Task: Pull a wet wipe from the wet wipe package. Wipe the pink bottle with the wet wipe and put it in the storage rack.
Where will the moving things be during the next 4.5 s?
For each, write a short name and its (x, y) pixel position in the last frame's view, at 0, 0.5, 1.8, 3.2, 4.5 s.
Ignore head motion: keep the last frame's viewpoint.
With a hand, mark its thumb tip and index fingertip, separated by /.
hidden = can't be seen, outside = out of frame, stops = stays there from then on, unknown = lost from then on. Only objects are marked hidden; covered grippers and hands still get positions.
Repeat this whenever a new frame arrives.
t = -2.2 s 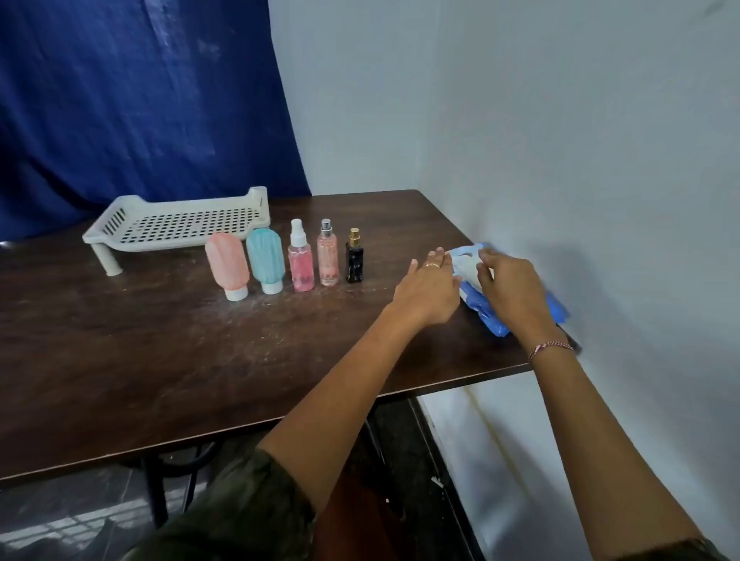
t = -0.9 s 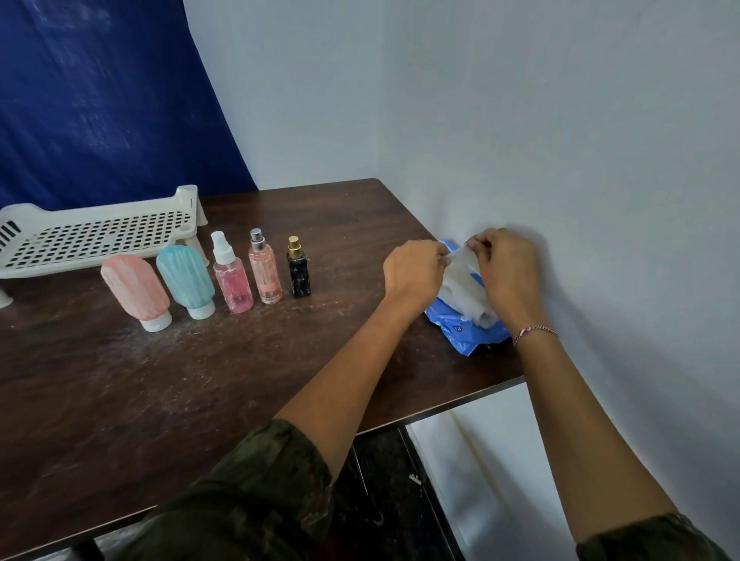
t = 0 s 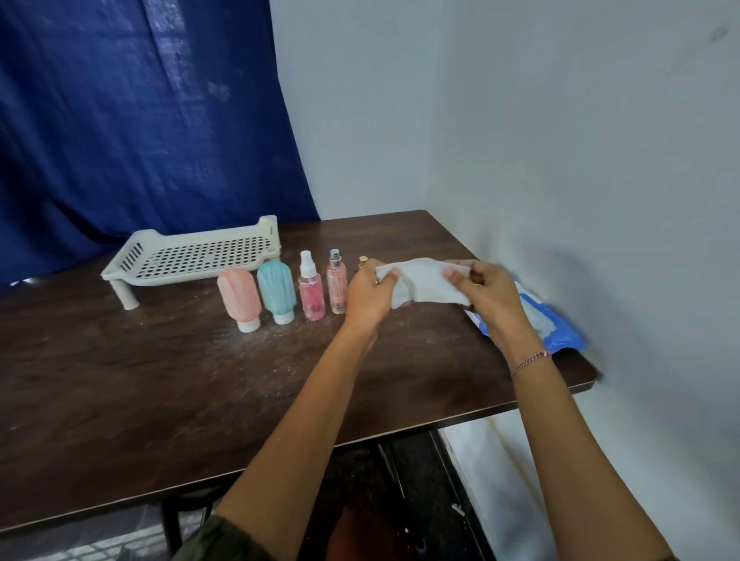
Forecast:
white wet wipe: (423, 282) (330, 310) (278, 329) (242, 296) (226, 308)
pink squeeze bottle with white cap: (239, 297) (239, 297) (238, 297) (227, 331) (232, 332)
left hand: (397, 269)/(392, 265) (322, 309)/(317, 300) (221, 284)/(217, 270) (212, 303)/(218, 287) (221, 305)/(233, 289)
right hand: (444, 267)/(447, 265) (335, 311)/(338, 299) (291, 321)/(291, 304) (250, 296)/(259, 277) (241, 308)/(231, 288)

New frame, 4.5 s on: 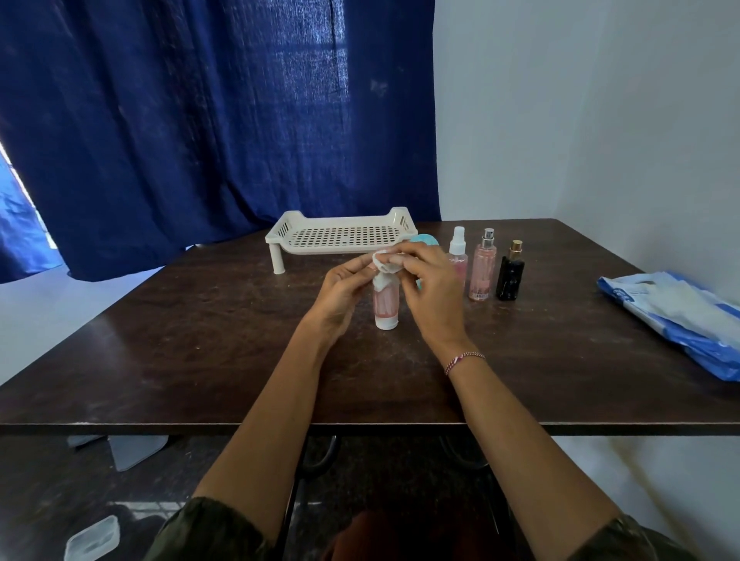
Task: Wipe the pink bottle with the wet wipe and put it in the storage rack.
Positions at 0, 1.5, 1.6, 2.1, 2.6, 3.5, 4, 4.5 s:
white wet wipe: (385, 268) (382, 273) (380, 274) (381, 276) (377, 285) (375, 298) (372, 304) (369, 309)
pink squeeze bottle with white cap: (386, 294) (378, 294) (377, 292) (378, 293) (375, 292) (371, 287) stops
left hand: (379, 267)/(391, 253) (372, 260)/(374, 245) (371, 257)/(372, 244) (375, 260)/(374, 244) (366, 258)/(366, 244) (365, 255)/(364, 244) (365, 257)/(372, 245) (360, 255)/(371, 243)
right hand: (398, 271)/(393, 250) (384, 281)/(384, 265) (384, 282)/(381, 266) (387, 282)/(382, 265) (385, 288)/(380, 272) (383, 296)/(382, 286) (377, 303)/(375, 292) (375, 307)/(370, 294)

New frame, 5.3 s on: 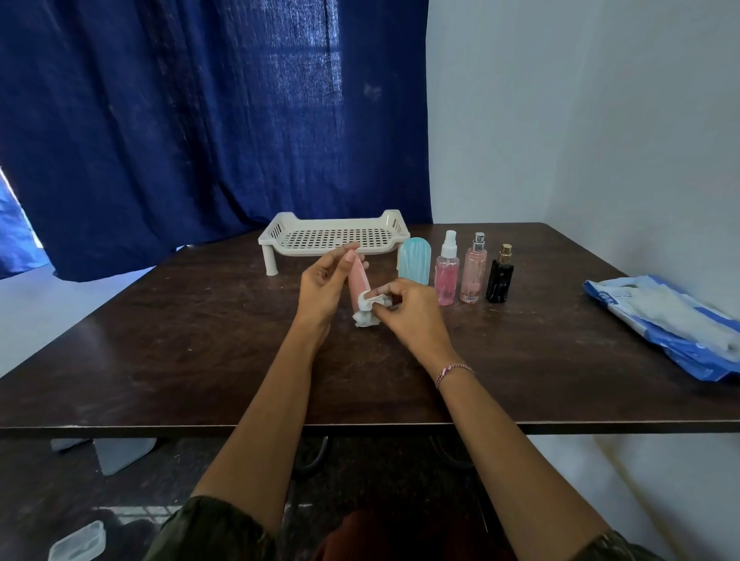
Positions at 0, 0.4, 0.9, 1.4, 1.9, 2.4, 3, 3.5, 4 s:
white wet wipe: (369, 308) (371, 306) (371, 306) (372, 306) (374, 302) (372, 297) (374, 290) (382, 283) (380, 277)
left hand: (352, 256)/(354, 245) (349, 258)/(355, 247) (349, 259)/(358, 247) (350, 258)/(360, 247) (355, 259)/(366, 249) (359, 264)/(371, 252) (361, 262)/(376, 252) stops
right hand: (373, 301)/(373, 292) (374, 303)/(372, 293) (376, 300)/(374, 290) (374, 304)/(374, 294) (376, 299)/(376, 290) (373, 294)/(377, 284) (378, 289)/(380, 277) (383, 285)/(385, 270) (385, 282)/(384, 263)

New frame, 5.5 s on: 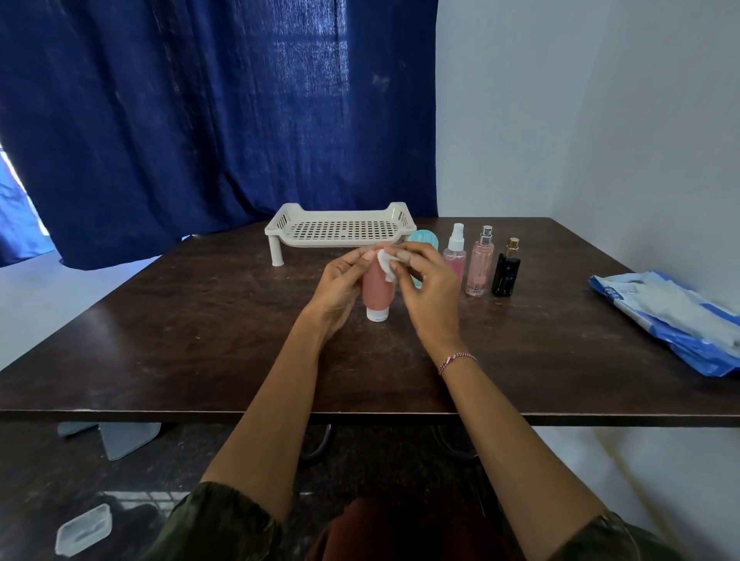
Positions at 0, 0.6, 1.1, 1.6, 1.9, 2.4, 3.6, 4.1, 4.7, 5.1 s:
white wet wipe: (387, 264) (393, 275) (392, 273) (381, 303) (380, 300) (375, 301) (371, 305) (379, 298) (378, 291) (381, 283)
pink squeeze bottle with white cap: (378, 285) (378, 283) (377, 282) (369, 278) (364, 277) (361, 276) (362, 279) (364, 278) (369, 279) (372, 281)
left hand: (372, 256)/(384, 248) (370, 254)/(384, 246) (369, 252)/(384, 244) (353, 246)/(364, 237) (349, 247)/(355, 235) (373, 256)/(344, 232) (352, 261)/(350, 232) (357, 261)/(356, 231) (363, 258)/(367, 234) (366, 258)/(370, 235)
right hand: (396, 262)/(399, 243) (394, 277)/(396, 267) (396, 272)/(398, 261) (383, 299)/(384, 291) (384, 296)/(382, 288) (380, 299)/(374, 291) (379, 298)/(373, 291) (383, 291)/(380, 280) (382, 289)/(379, 279) (384, 281)/(385, 272)

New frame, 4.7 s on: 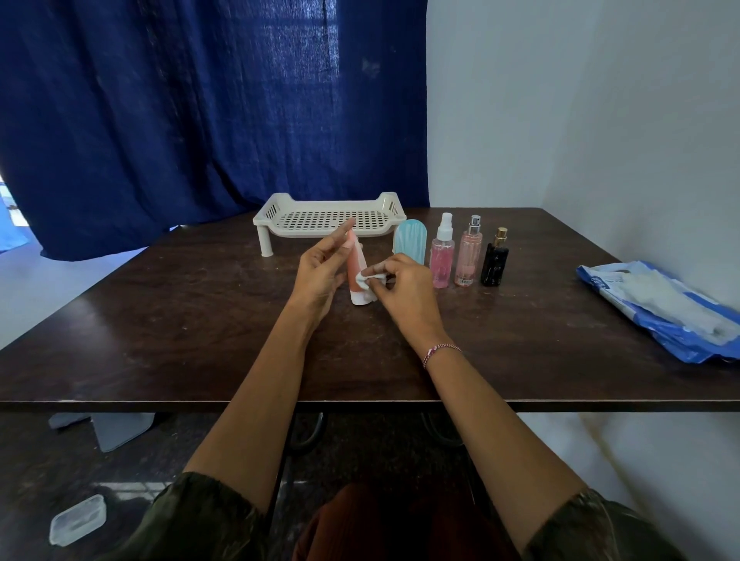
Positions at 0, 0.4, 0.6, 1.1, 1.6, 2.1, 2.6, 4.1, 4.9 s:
white wet wipe: (367, 281) (369, 273) (365, 273) (375, 265) (372, 260) (377, 255) (383, 249) (380, 253) (388, 254)
pink squeeze bottle with white cap: (357, 268) (361, 271) (361, 272) (364, 272) (366, 274) (368, 275) stops
left hand: (351, 247)/(355, 224) (354, 247)/(358, 224) (356, 248)/(358, 223) (363, 250)/(367, 225) (366, 254)/(374, 230) (368, 264)/(376, 231) (378, 267)/(384, 236) (374, 262)/(388, 240) (368, 248)/(379, 234)
right hand: (370, 279)/(367, 269) (372, 271)/(373, 262) (368, 271)/(370, 262) (375, 263)/(379, 253) (375, 258)/(377, 247) (379, 254)/(383, 244) (389, 246)/(392, 236) (388, 249)/(385, 237) (396, 250)/(396, 235)

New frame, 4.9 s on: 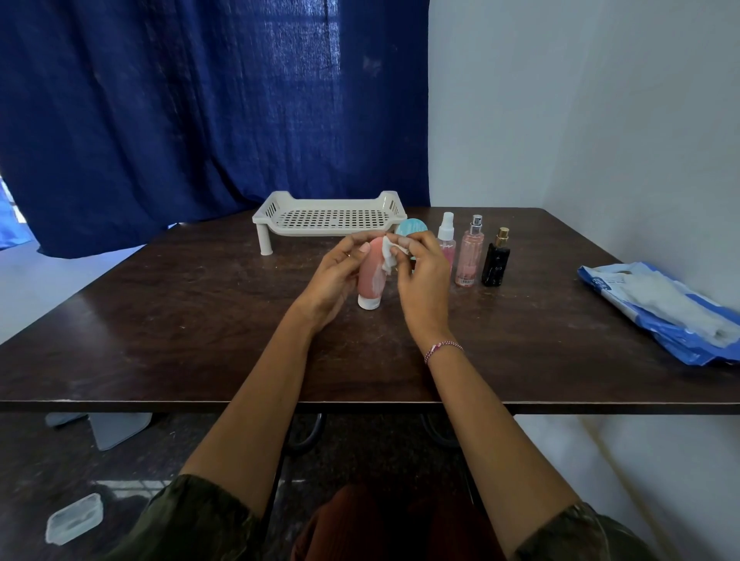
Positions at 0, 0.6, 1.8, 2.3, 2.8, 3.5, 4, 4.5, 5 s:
white wet wipe: (388, 253) (386, 269) (371, 273) (366, 280) (375, 270) (364, 288) (379, 253) (367, 280) (360, 289)
pink squeeze bottle with white cap: (372, 273) (369, 272) (363, 270) (360, 267) (361, 268) (349, 265) (362, 272) (348, 268) (343, 266)
left hand: (368, 248)/(380, 234) (363, 248)/(377, 235) (356, 244)/(365, 231) (349, 240)/(360, 228) (350, 241)/(366, 231) (330, 236)/(350, 226) (351, 239)/(372, 235) (329, 238)/(349, 233) (340, 238)/(338, 227)
right hand: (397, 249)/(396, 234) (390, 258)/(391, 245) (375, 271)/(375, 258) (365, 280)/(368, 268) (380, 269)/(379, 255) (368, 284)/(365, 273) (384, 253)/(388, 239) (371, 281)/(369, 268) (368, 290)/(358, 279)

